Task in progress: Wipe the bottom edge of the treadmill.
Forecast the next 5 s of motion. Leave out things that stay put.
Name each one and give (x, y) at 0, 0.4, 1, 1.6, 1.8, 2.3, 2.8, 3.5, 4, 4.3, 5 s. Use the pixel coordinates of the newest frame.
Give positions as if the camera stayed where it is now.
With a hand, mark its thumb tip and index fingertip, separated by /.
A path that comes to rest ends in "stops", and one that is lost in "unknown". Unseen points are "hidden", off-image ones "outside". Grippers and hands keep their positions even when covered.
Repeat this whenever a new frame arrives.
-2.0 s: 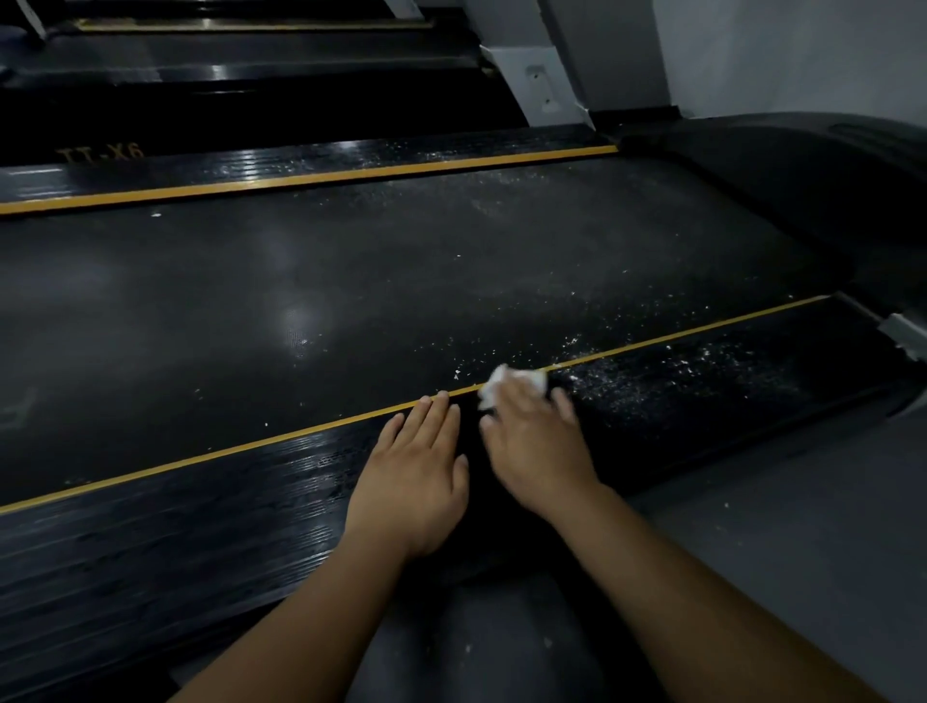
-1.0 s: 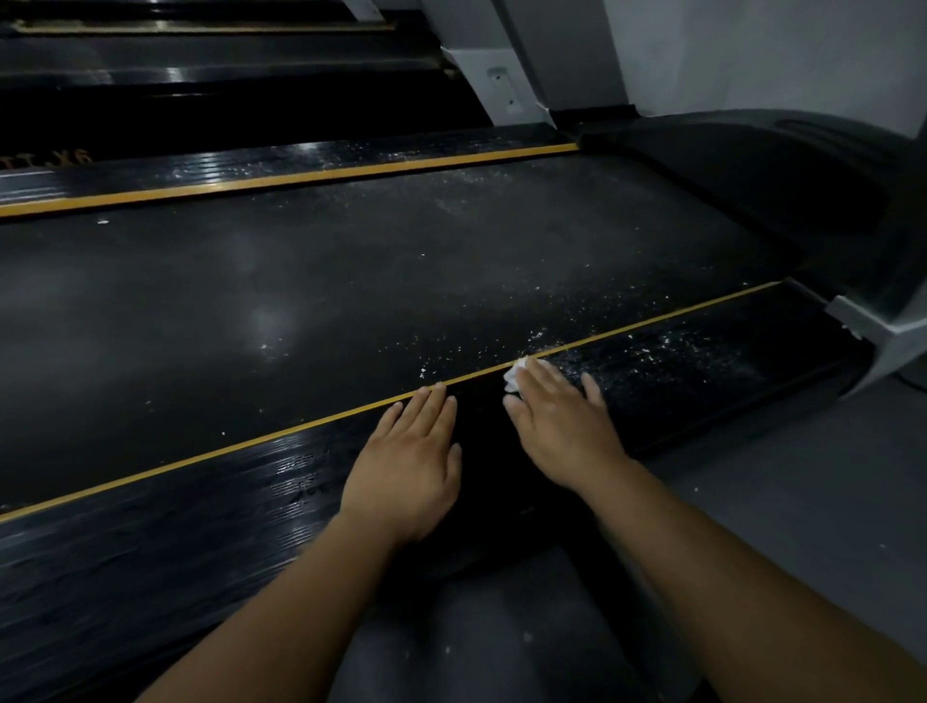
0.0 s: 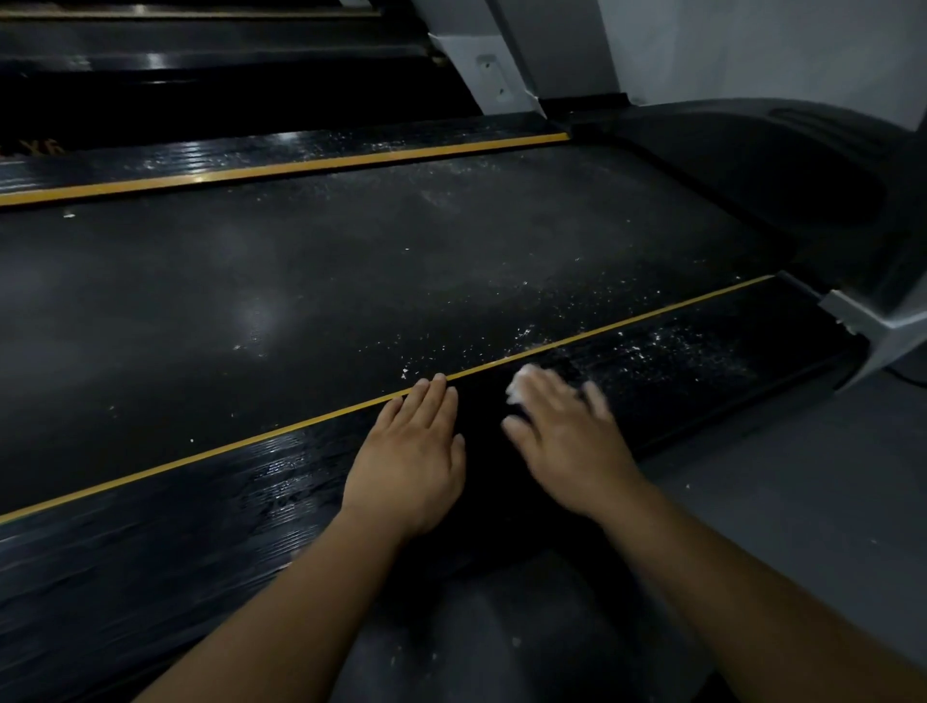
small white wipe: (521, 384) (536, 369) (555, 365) (557, 357) (563, 365) (570, 346) (536, 362) (519, 383) (526, 359) (555, 351) (520, 362)
left hand: (462, 431)/(454, 373) (467, 433)/(467, 378) (473, 432)/(472, 377) (477, 433)/(469, 382) (479, 430)/(471, 377) (484, 425)/(476, 369) (500, 413)/(486, 362) stops
right hand: (509, 417)/(515, 378) (521, 393)/(529, 367) (546, 397)/(550, 377) (557, 381)/(539, 358) (536, 408)/(536, 365) (538, 370)/(542, 348) (523, 392)/(509, 364) (523, 391)/(518, 398) (526, 372)/(513, 362) (556, 360)/(544, 348) (516, 380)/(509, 350)

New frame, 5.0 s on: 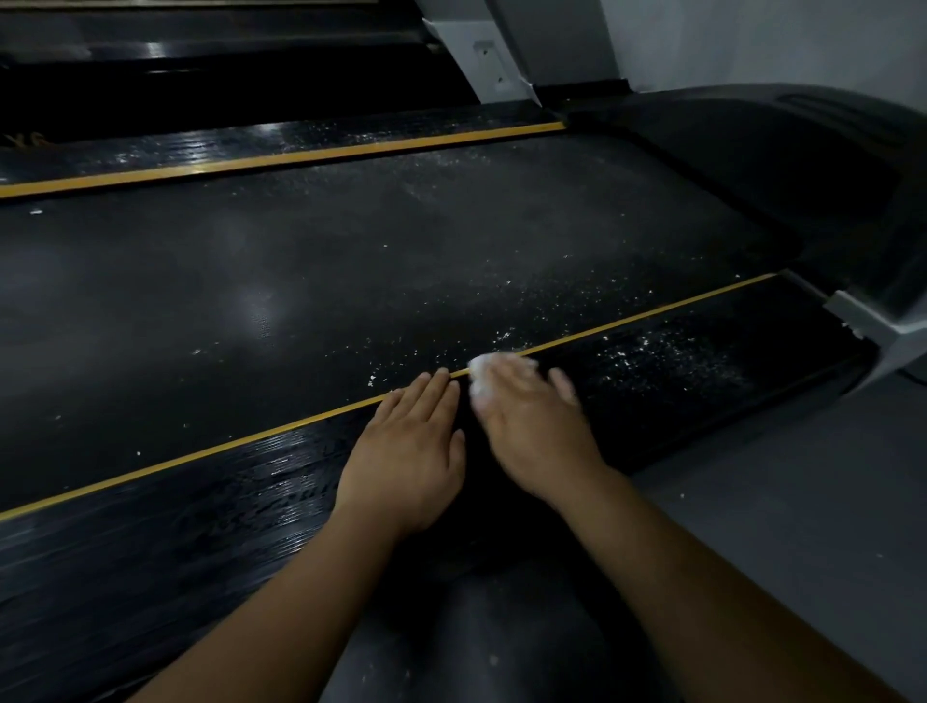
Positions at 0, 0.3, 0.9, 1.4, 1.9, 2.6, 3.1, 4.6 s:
small white wipe: (492, 370) (484, 369) (505, 359) (515, 370) (524, 369) (533, 355) (496, 371) (513, 452)
left hand: (460, 425)/(456, 373) (461, 425)/(456, 373) (460, 424)/(456, 369) (462, 425)/(455, 374) (460, 421)/(456, 368) (460, 423)/(455, 372) (460, 426)/(454, 375) (482, 455)/(485, 392)
right hand: (486, 390)/(481, 357) (479, 393)/(471, 361) (504, 383)/(493, 345) (527, 390)/(511, 360) (534, 372)/(528, 369) (511, 374)/(511, 353) (495, 394)/(481, 368) (498, 504)/(494, 452)

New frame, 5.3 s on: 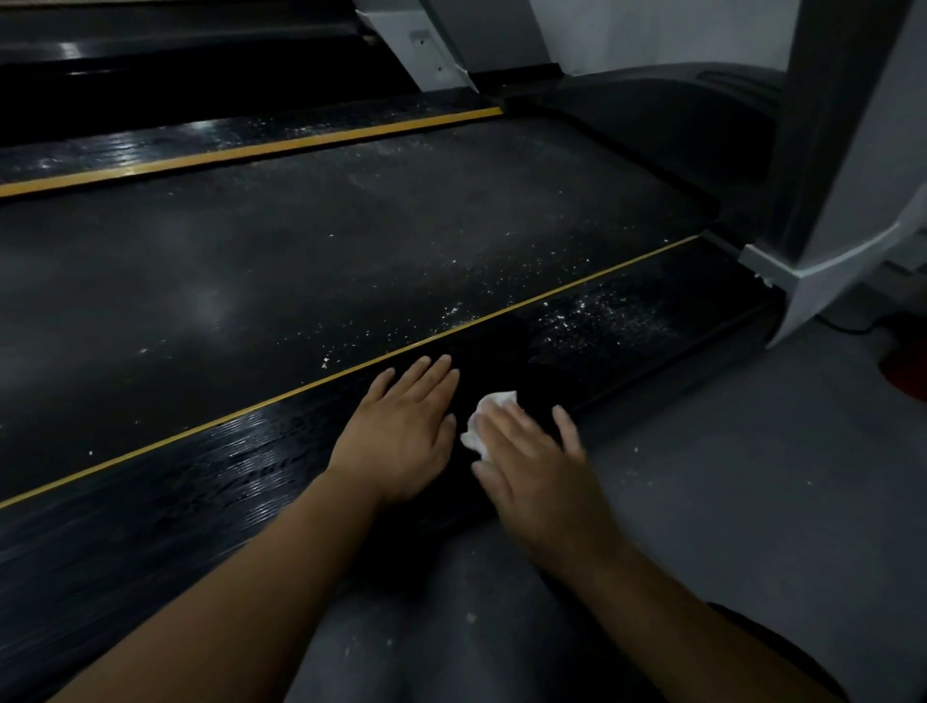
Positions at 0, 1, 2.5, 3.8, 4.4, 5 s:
small white wipe: (488, 417) (479, 374) (476, 331) (479, 327) (436, 345) (416, 358)
left hand: (452, 414)/(458, 361) (460, 390)/(452, 348) (439, 398)/(419, 343) (420, 395)/(395, 348) (398, 404)/(385, 344) (399, 403)/(391, 344)
right hand: (482, 459)/(477, 424) (478, 404)/(463, 383) (485, 347)/(480, 343) (495, 359)/(473, 337) (447, 370)/(420, 337) (411, 392)/(391, 356)

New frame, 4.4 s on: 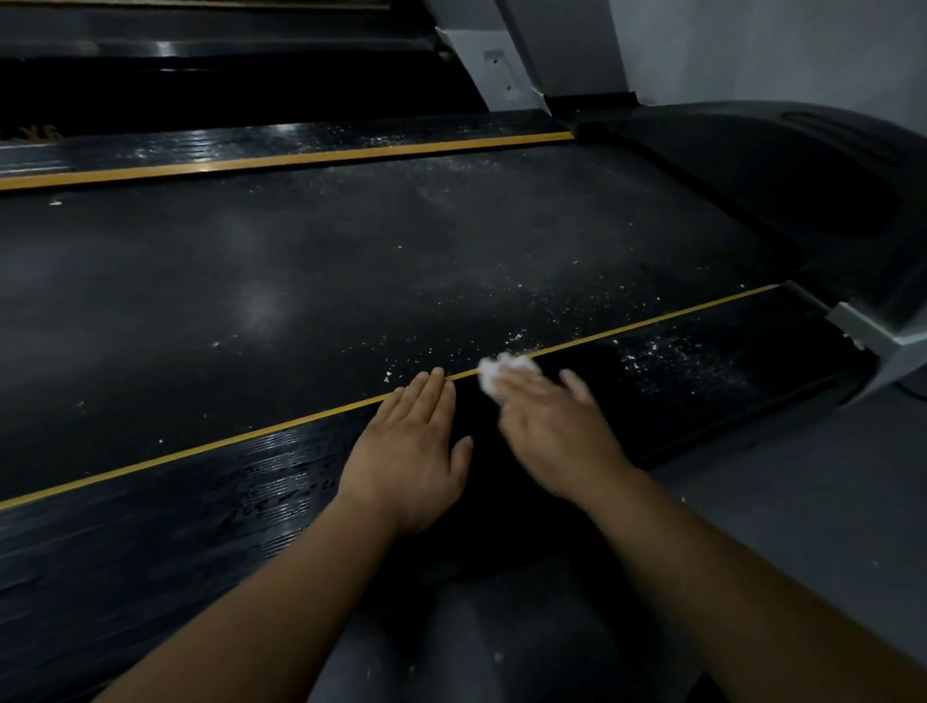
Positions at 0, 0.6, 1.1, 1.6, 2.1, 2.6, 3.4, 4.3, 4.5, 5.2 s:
small white wipe: (505, 374) (485, 385) (587, 372) (565, 429) (661, 408) (623, 384) (622, 347) (634, 326) (597, 341) (612, 343)
left hand: (469, 434)/(453, 366) (470, 433)/(460, 367) (515, 426)/(508, 371) (531, 434)/(529, 378) (559, 430)/(549, 374) (577, 415)/(565, 361) (580, 397)/(572, 350) (578, 388)/(574, 344) stops
right hand: (518, 403)/(487, 363) (478, 421)/(457, 380) (566, 398)/(563, 369) (546, 490)/(542, 442) (640, 450)/(636, 414) (600, 417)/(596, 383) (603, 364)/(593, 338) (624, 344)/(618, 318) (587, 367)/(579, 333) (611, 363)/(590, 336)

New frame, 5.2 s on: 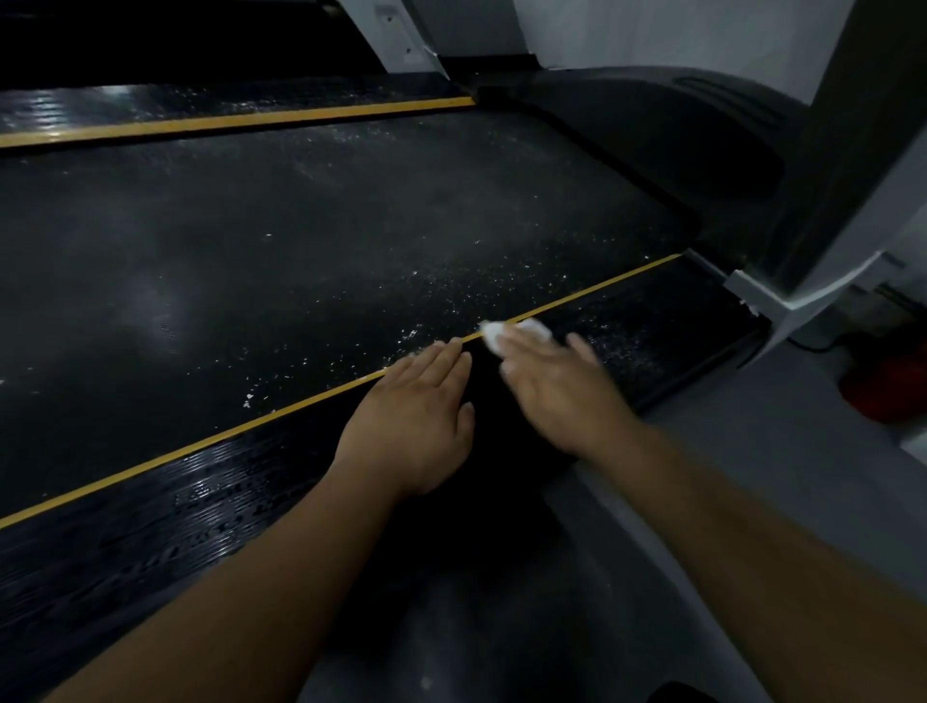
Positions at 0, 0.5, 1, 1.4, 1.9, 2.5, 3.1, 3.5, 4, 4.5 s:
small white wipe: (513, 335) (557, 336) (527, 365) (528, 357) (548, 342) (532, 331) (522, 343) (551, 361) (545, 387) (587, 377)
left hand: (475, 396)/(471, 342) (483, 407)/(486, 355) (495, 408)/(482, 357) (499, 413)/(484, 361) (491, 407)/(490, 349) (503, 398)/(485, 334) (514, 397)/(485, 335) (518, 399)/(485, 338) (520, 404)/(488, 343) (529, 400)/(493, 341)
right hand: (511, 358)/(490, 328) (531, 355)/(530, 324) (499, 414)/(491, 361) (504, 399)/(497, 349) (528, 386)/(530, 344) (527, 374)/(512, 336) (513, 377)/(495, 354) (566, 367)/(545, 357) (532, 454)/(527, 397) (578, 420)/(573, 381)

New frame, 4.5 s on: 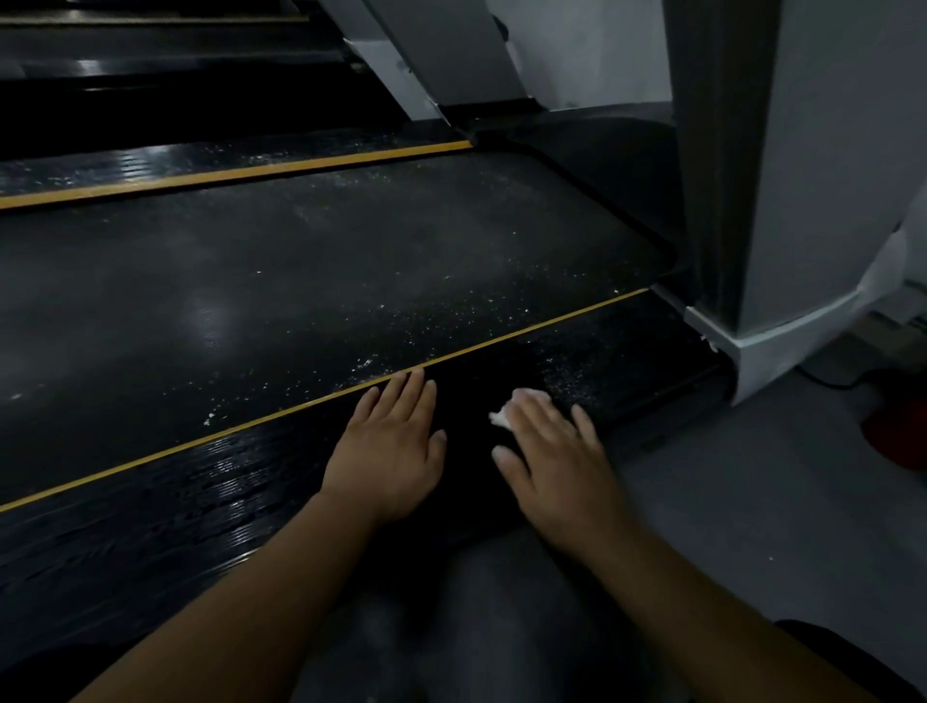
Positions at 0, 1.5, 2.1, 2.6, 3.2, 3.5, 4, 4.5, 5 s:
small white wipe: (516, 407) (504, 342) (493, 352) (447, 377) (501, 340) (540, 354) (515, 411) (614, 368) (544, 384)
left hand: (443, 427)/(431, 371) (441, 414)/(436, 362) (442, 415)/(437, 362) (445, 417)/(435, 380) (445, 415)/(432, 379) (458, 418)/(447, 374) (471, 429)/(478, 385) (522, 422)/(527, 386) (519, 424)/(524, 392)
right hand: (499, 449)/(508, 411) (490, 362)/(496, 344) (516, 365)/(489, 342) (458, 386)/(437, 377) (480, 361)/(479, 335) (518, 382)/(529, 356) (505, 461)/(505, 416) (608, 395)/(610, 368) (538, 432)/(536, 393)

